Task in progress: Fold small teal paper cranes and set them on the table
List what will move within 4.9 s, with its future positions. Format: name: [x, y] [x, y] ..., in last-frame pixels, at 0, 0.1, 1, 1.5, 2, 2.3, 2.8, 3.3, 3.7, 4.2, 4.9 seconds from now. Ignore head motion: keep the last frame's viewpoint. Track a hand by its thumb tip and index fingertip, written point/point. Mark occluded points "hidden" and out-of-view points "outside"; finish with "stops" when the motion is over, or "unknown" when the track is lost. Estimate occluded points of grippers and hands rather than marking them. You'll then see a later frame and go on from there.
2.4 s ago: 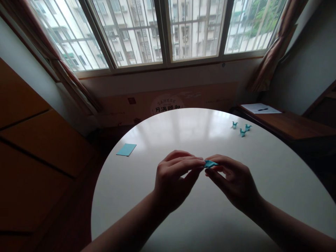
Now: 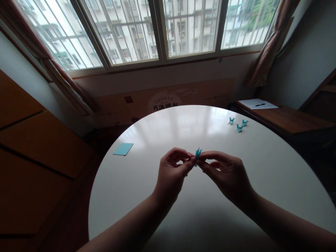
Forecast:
left hand: [198, 159]/[190, 161] [198, 159]/[190, 161] [199, 160]/[199, 158] [197, 158]/[198, 156] [196, 155]/[196, 155] [197, 157]/[197, 157] [198, 157]/[196, 157] [199, 162]/[201, 161] [201, 168]/[202, 162] [197, 156]/[196, 158] [199, 161]/[199, 161]
right hand: [197, 164]/[196, 158] [197, 164]/[196, 158] [197, 162]/[196, 153] [196, 164]/[196, 161] [195, 165]/[196, 160] [196, 165]/[194, 159] [197, 165]/[204, 157] [199, 161]/[207, 159] [200, 161]/[206, 161] [195, 166]/[197, 160] [199, 164]/[199, 161]

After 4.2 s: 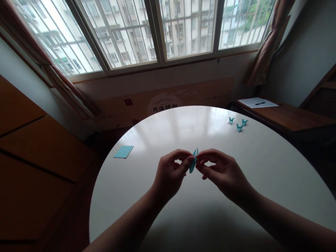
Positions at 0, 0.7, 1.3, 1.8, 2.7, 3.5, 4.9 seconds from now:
left hand: [196, 157]/[196, 159] [198, 162]/[198, 162] [201, 163]/[199, 161] [198, 161]/[196, 163] [198, 163]/[194, 161] [199, 159]/[187, 160] [199, 166]/[195, 163]
right hand: [195, 168]/[197, 161] [198, 166]/[198, 162] [198, 166]/[203, 158] [197, 165]/[197, 154] [197, 169]/[198, 162] [197, 163]/[195, 151] [198, 166]/[198, 163]

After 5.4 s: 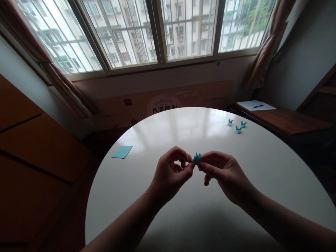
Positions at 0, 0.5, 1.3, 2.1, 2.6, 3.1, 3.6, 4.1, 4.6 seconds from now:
left hand: [195, 164]/[189, 164] [202, 168]/[193, 161] [199, 164]/[200, 166] [198, 163]/[199, 167] [200, 164]/[194, 159] [200, 164]/[198, 161] [199, 165]/[199, 164] [199, 170]/[201, 165] [198, 168]/[199, 164]
right hand: [198, 169]/[198, 160] [199, 168]/[204, 155] [201, 168]/[208, 160] [198, 164]/[202, 160] [198, 168]/[206, 159] [200, 168]/[208, 161] [198, 169]/[208, 162] [200, 169]/[204, 164] [200, 168]/[198, 167]

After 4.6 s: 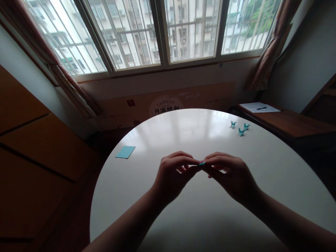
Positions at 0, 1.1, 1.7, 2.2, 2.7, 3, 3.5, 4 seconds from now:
left hand: [201, 169]/[203, 165] [202, 163]/[202, 163] [201, 167]/[201, 166] [202, 169]/[200, 169] [202, 166]/[202, 169] [202, 166]/[202, 169] [202, 168]/[201, 167] [196, 175]/[200, 174]
right hand: [203, 170]/[201, 168] [199, 167]/[197, 163] [199, 169]/[199, 172] [200, 171]/[199, 174] [198, 175]/[201, 173] [199, 174]/[201, 174] [201, 169]/[201, 176] [201, 172]/[200, 177]

